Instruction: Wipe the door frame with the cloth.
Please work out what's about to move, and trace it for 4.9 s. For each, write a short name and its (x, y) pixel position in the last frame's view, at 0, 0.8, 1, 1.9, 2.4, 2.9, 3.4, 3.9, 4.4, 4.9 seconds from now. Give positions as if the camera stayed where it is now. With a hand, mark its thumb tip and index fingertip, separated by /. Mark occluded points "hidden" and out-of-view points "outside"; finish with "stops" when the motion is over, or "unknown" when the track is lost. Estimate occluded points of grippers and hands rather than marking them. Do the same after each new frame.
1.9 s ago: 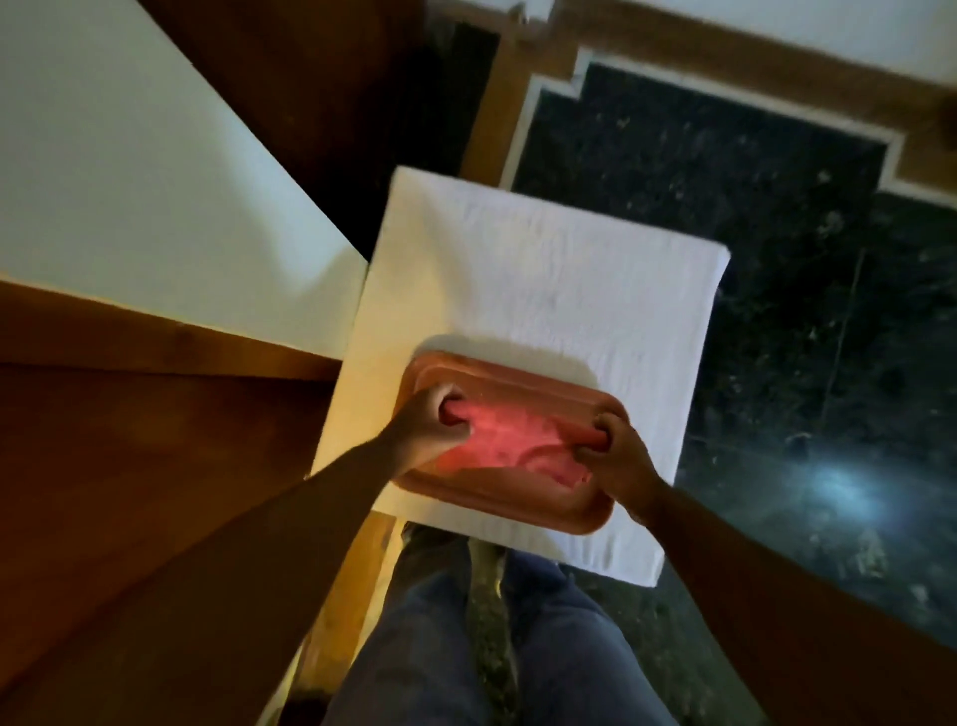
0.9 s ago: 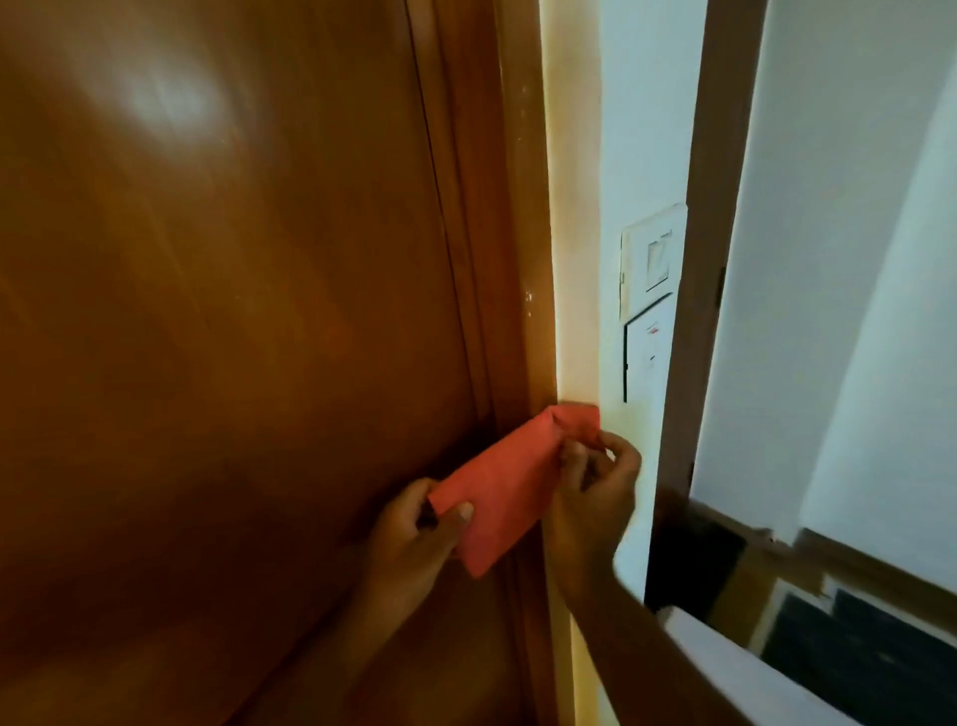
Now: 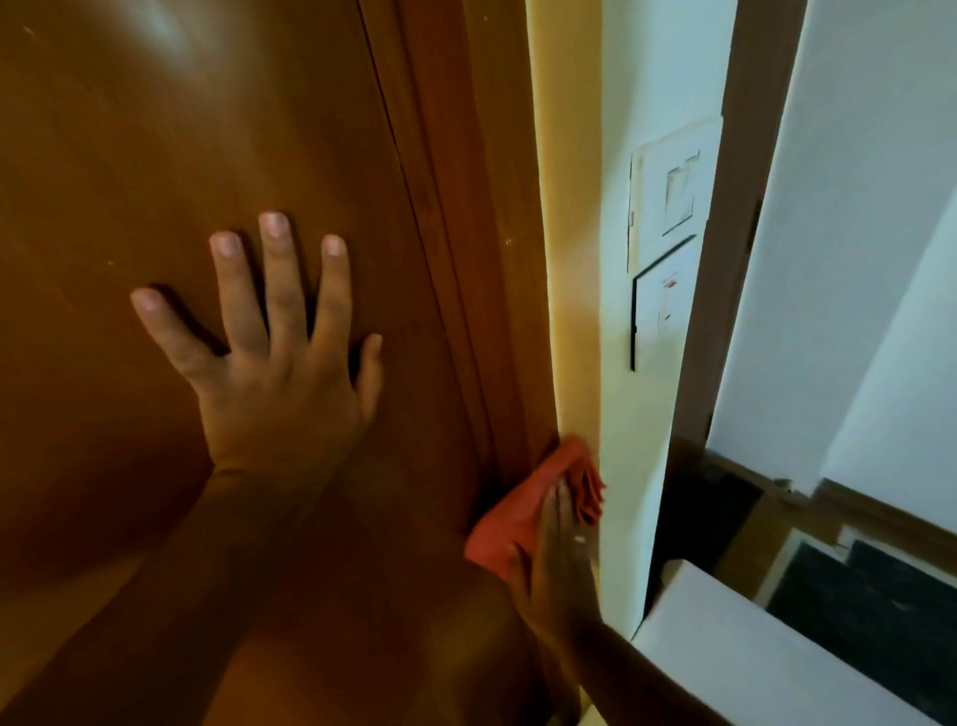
red folded cloth: (534, 509) (534, 485) (527, 442) outside outside outside hidden outside hidden hidden
left hand: (371, 333)/(320, 236) (366, 332)/(312, 237) (367, 332)/(312, 234) outside outside outside outside unknown
right hand: (506, 533)/(552, 474) (486, 505)/(532, 460) (481, 453)/(531, 409) outside outside outside unknown

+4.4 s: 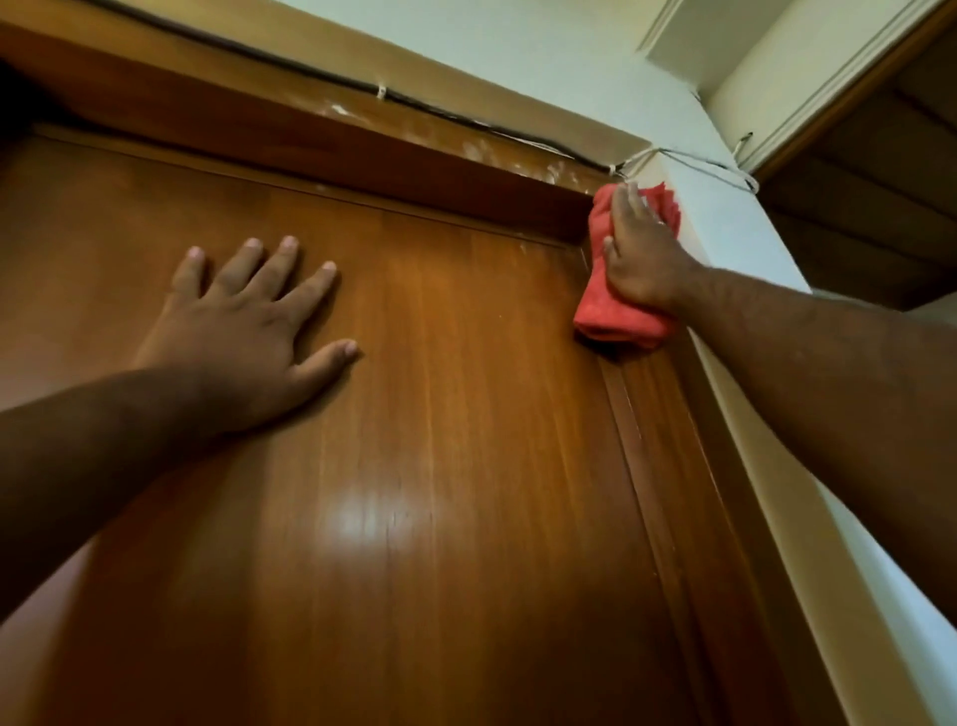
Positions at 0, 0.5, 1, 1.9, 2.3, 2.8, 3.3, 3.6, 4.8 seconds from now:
red folded cloth: (627, 266) (594, 231) (575, 231) (494, 207) (190, 138) (333, 169) (245, 147) (602, 249) (724, 563)
left hand: (354, 341)/(332, 258) (356, 337)/(332, 253) (354, 338)/(332, 255) (189, 324)/(99, 223) (175, 326)/(100, 229) (176, 328)/(98, 228) (175, 330)/(104, 234) (180, 329)/(105, 237) (568, 623)/(509, 510)
right hand: (604, 237)/(622, 183) (556, 200)/(593, 152) (532, 221)/(565, 147) (455, 168)/(482, 120) (135, 123)/(117, 9) (261, 134)/(287, 51) (203, 152)/(175, 29) (552, 226)/(591, 179) (674, 546)/(685, 452)

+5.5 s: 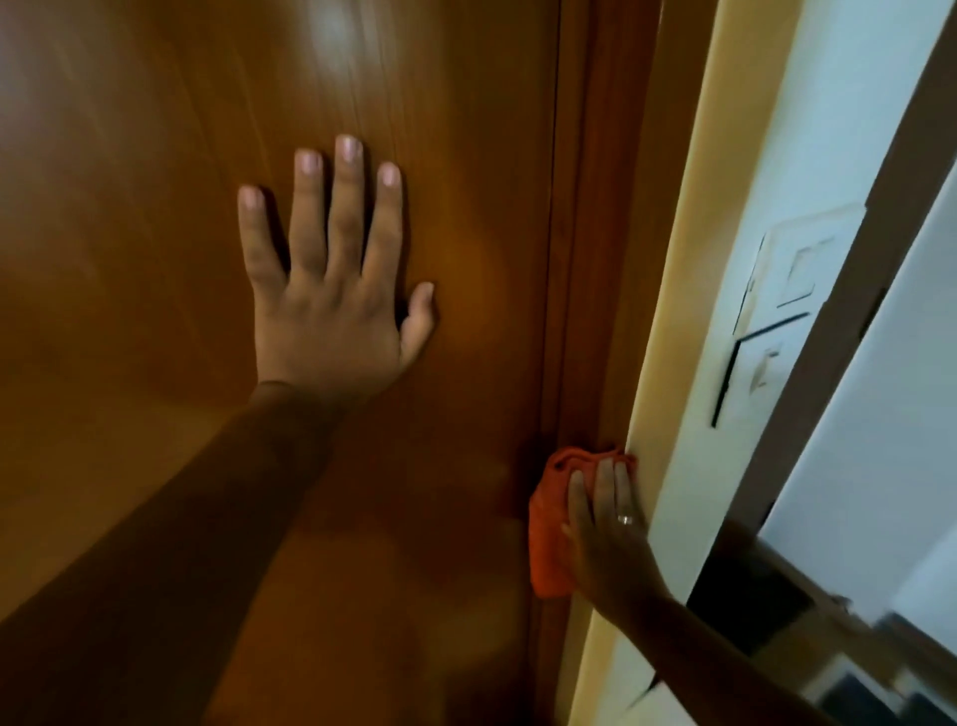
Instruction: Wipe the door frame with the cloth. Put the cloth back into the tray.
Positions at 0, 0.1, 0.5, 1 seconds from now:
red folded cloth: (574, 518) (576, 521) (565, 522) outside
left hand: (424, 276)/(375, 160) (416, 284)/(368, 178) (561, 597)/(531, 530) (584, 711)/(583, 699)
right hand: (557, 565)/(585, 480) (566, 578)/(588, 473) (557, 514)/(577, 452) outside

